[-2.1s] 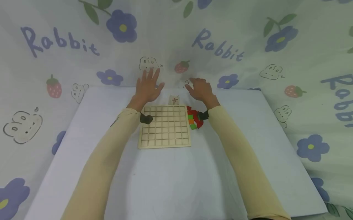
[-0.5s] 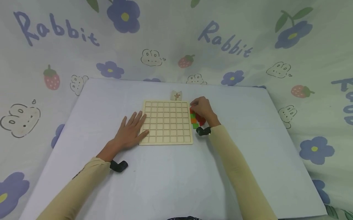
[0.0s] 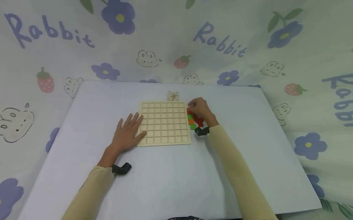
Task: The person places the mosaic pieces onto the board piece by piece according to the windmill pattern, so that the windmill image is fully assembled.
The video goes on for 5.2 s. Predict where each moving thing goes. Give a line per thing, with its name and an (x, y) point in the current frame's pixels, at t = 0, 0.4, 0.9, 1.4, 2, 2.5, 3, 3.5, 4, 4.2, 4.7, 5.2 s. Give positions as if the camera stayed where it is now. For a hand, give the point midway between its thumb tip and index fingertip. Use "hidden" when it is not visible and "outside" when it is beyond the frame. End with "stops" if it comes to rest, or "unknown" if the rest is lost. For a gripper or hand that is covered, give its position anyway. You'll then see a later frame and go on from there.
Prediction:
red quarter-circle mosaic piece: (189, 109) (188, 109) (189, 109) (183, 104) (166, 110) stops
right hand: (186, 108) (186, 108) (186, 109) (180, 104) (163, 107) (160, 109) (160, 107) (175, 108) (191, 112) (196, 113) (198, 114) (195, 108)

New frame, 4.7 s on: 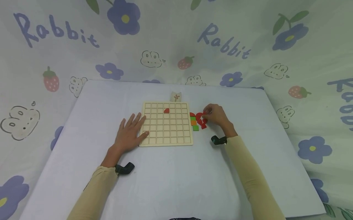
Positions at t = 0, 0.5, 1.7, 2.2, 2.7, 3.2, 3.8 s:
red quarter-circle mosaic piece: (204, 114) (201, 109) (171, 112) (167, 115) stops
right hand: (201, 115) (198, 109) (167, 112) (162, 115) (163, 116) (166, 115) (182, 113)

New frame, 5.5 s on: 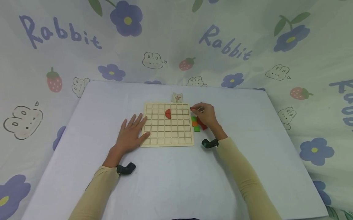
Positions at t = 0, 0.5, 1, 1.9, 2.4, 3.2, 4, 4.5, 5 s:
red quarter-circle mosaic piece: (192, 109) (181, 113) (175, 116) stops
red quarter-circle mosaic piece: (201, 115) (201, 115) (201, 115) (201, 115) (201, 116) (200, 117) (198, 112) (198, 109) (192, 108)
right hand: (189, 109) (178, 112) (171, 113) (176, 113) (184, 113) (195, 118) (195, 113) (193, 109) (189, 108)

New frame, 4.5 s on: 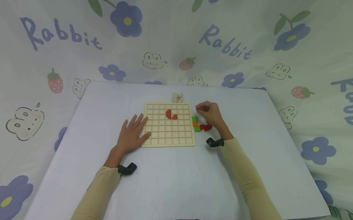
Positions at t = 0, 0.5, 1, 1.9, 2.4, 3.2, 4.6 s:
red quarter-circle mosaic piece: (198, 109) (192, 108) (184, 113) (180, 116) stops
right hand: (194, 109) (189, 108) (181, 113) (177, 117) (176, 117) (176, 117) (207, 120)

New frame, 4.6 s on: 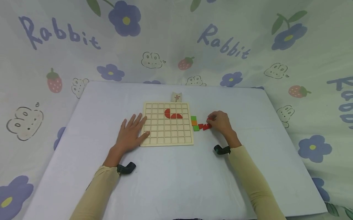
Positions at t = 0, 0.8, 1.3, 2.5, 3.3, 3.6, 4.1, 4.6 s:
red quarter-circle mosaic piece: (208, 120) (210, 120) (210, 120) (197, 115) (180, 118) (175, 120) stops
right hand: (206, 120) (206, 120) (206, 121) (194, 114) (177, 116) (172, 118) stops

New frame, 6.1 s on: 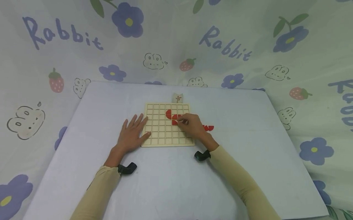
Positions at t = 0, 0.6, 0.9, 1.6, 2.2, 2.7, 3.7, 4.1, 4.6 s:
red quarter-circle mosaic piece: (202, 127) (202, 127) (202, 127) (202, 127) (201, 126) (202, 126) (175, 127) stops
right hand: (175, 123) (193, 125) (200, 128) (203, 129) (198, 129) (199, 129) (173, 127) (169, 129) (170, 130)

